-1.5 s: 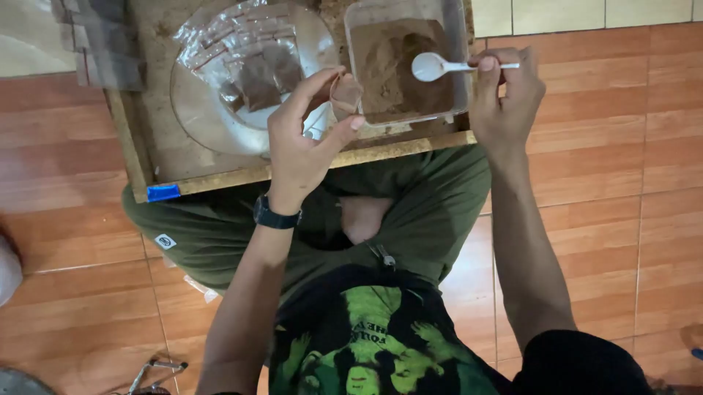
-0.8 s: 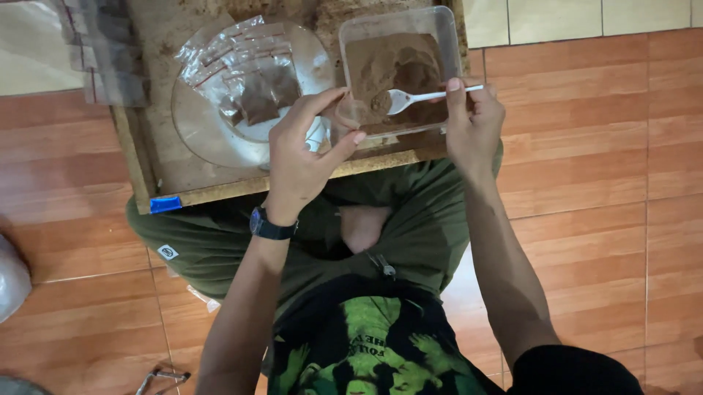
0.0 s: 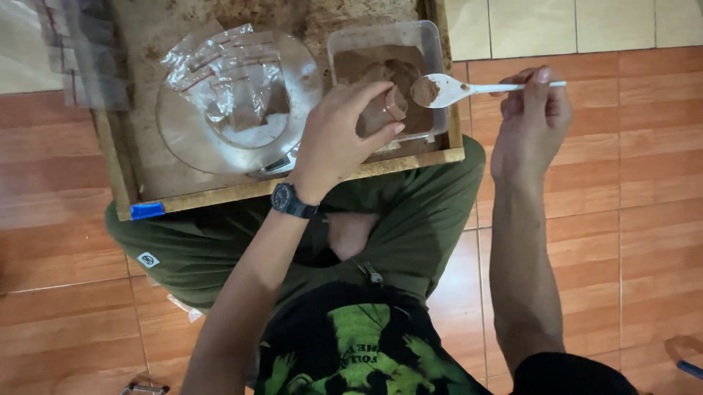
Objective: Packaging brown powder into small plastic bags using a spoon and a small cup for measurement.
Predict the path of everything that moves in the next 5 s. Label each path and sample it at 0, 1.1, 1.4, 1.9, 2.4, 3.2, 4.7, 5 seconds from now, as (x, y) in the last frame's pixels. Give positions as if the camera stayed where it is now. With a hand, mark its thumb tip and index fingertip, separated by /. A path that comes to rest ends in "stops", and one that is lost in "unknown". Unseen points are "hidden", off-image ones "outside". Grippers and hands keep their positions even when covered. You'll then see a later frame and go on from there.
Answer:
white plastic spoon: (487, 89) (479, 99) (521, 80) (428, 105) (426, 106) (462, 95) (434, 96) (424, 101)
small clear zip bag: (384, 109) (396, 115) (380, 94) (352, 99) (345, 105) (371, 110) (339, 103) (338, 108)
left hand: (396, 128)/(388, 84) (415, 128)/(404, 83) (397, 115)/(380, 67) (367, 122)/(346, 74) (361, 126)/(340, 80) (387, 127)/(372, 82) (359, 128)/(328, 76) (355, 133)/(331, 83)
right hand: (548, 74)/(524, 83) (508, 85)/(497, 94) (586, 73)/(562, 70) (452, 95)/(440, 101) (457, 91)/(439, 100) (508, 82)/(487, 87) (457, 84)/(447, 89) (446, 89)/(435, 92)

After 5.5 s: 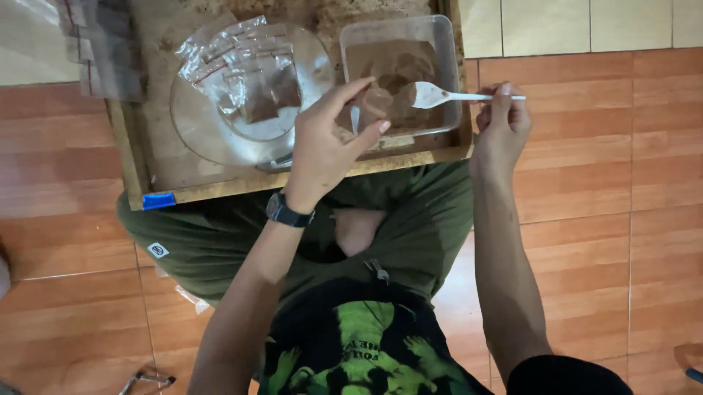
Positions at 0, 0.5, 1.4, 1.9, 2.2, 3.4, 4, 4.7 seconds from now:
white plastic spoon: (464, 97) (506, 85) (493, 94) (513, 86) (446, 104) stops
small clear zip bag: (372, 108) (404, 101) (406, 118) (394, 109) (364, 98) (354, 132) (329, 151) (321, 143)
left hand: (386, 121)/(369, 77) (416, 121)/(408, 76) (414, 129)/(412, 87) (412, 128)/(400, 78) (386, 125)/(358, 68) (330, 132)/(334, 123) (315, 154)/(311, 139) (298, 147)/(294, 139)
right hand: (512, 86)/(489, 93) (572, 65)/(543, 76) (528, 72)/(507, 85) (555, 77)/(546, 83) (462, 94)/(473, 92) (364, 125)/(368, 116) (337, 146)/(339, 139) (341, 138)/(345, 130)

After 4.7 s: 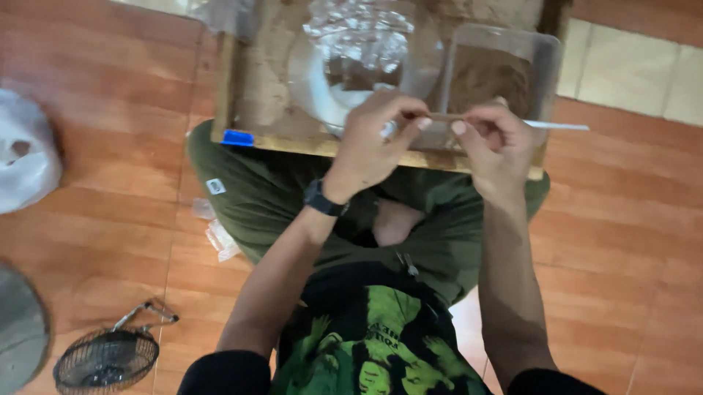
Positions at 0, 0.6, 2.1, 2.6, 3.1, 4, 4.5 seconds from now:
small clear zip bag: (442, 125) (427, 123) (397, 111) (374, 59) (378, 55) (361, 55) (359, 56)
left hand: (426, 123)/(428, 114) (412, 114)/(412, 106) (376, 92)/(378, 91) (334, 65)/(330, 31) (338, 57)/(348, 15) (329, 58)/(324, 27) (189, 203)/(175, 191)
right hand: (454, 127)/(462, 120) (443, 123)/(450, 114) (402, 109)/(402, 94) (374, 49)/(371, 39) (367, 71)/(365, 34) (363, 67)/(348, 27) (358, 72)/(362, 59)

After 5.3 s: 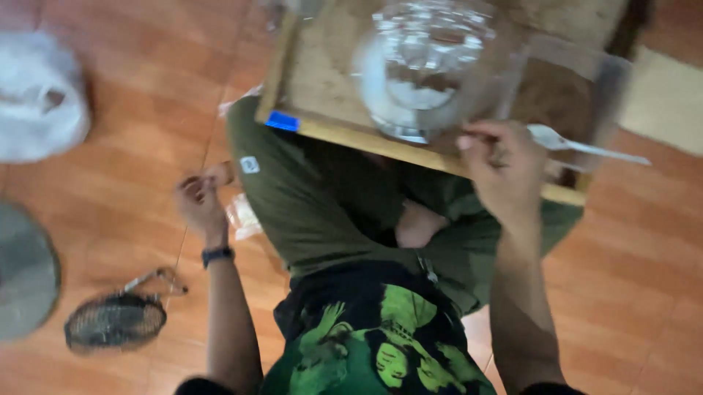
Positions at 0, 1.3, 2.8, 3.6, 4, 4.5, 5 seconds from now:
white plastic spoon: (584, 148) (584, 148) (584, 148) (596, 143) (607, 149) (627, 161) (659, 166)
small clear zip bag: (218, 176) (502, 176) (521, 167) (518, 170) (507, 180) (524, 176) (580, 155)
left hand: (209, 182)/(201, 178) (516, 195)/(526, 157) (527, 187)/(546, 145) (521, 200)/(535, 149) (515, 203)/(526, 161) (525, 198)/(539, 155) (582, 177)/(603, 136)
right hand: (467, 142)/(466, 131) (529, 187)/(526, 178) (610, 167)/(609, 162) (627, 145)/(628, 136) (647, 151)/(634, 146) (687, 172)/(666, 163) outside

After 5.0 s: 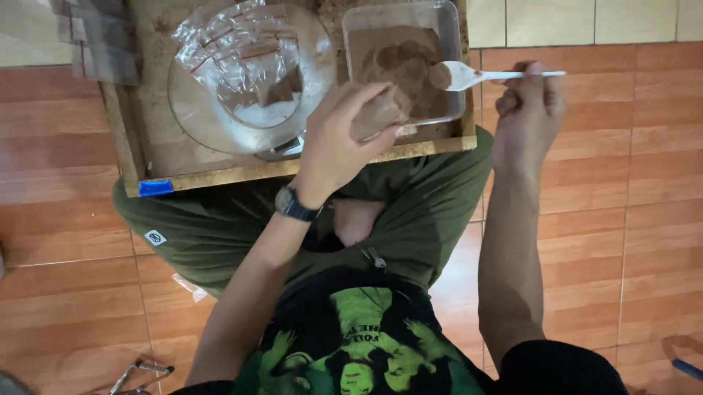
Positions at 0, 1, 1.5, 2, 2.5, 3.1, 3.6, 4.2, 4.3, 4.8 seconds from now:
white plastic spoon: (495, 75) (514, 69) (457, 92) (469, 90) (485, 87) (501, 95) (544, 71) (440, 90) (442, 91) (486, 80)
small clear zip bag: (380, 113) (404, 97) (377, 92) (378, 95) (387, 104) (415, 108) (394, 84) (375, 93) (375, 94) (386, 100)
left hand: (395, 131)/(386, 88) (425, 112)/(408, 67) (394, 113)/(372, 67) (393, 115)/(373, 68) (399, 123)/(388, 75) (432, 119)/(422, 77) (411, 106)/(392, 61) (390, 116)/(372, 71) (389, 115)/(371, 70) (401, 117)/(387, 72)
right hand: (538, 68)/(520, 67) (559, 52)/(536, 53) (468, 87)/(463, 85) (496, 78)/(483, 79) (526, 78)/(508, 80) (517, 86)/(510, 85) (598, 64)/(574, 61) (456, 77)/(447, 79) (464, 77)/(453, 79) (526, 71)/(507, 75)

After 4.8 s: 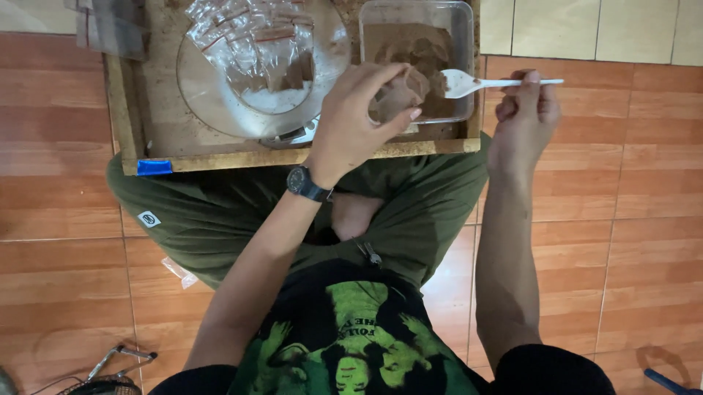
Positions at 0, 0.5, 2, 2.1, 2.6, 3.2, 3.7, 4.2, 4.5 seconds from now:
white plastic spoon: (497, 83) (522, 76) (483, 90) (487, 89) (535, 78) (507, 90) (459, 93) (447, 106) (447, 106)
small clear zip bag: (400, 94) (422, 97) (401, 86) (405, 91) (419, 96) (420, 104) (404, 110) (395, 111) (404, 119)
left hand: (413, 113)/(403, 67) (436, 111)/(427, 69) (415, 107)/(401, 59) (418, 111)/(408, 62) (430, 112)/(423, 68) (429, 115)/(427, 73) (420, 126)/(407, 80) (407, 124)/(388, 81) (385, 117)/(389, 103)
right hand: (536, 77)/(517, 79) (561, 62)/(533, 65) (521, 81)/(503, 81) (525, 83)/(508, 82) (585, 69)/(563, 68) (530, 79)/(520, 78) (479, 85)/(471, 85) (407, 123)/(415, 114) (422, 116)/(425, 109)

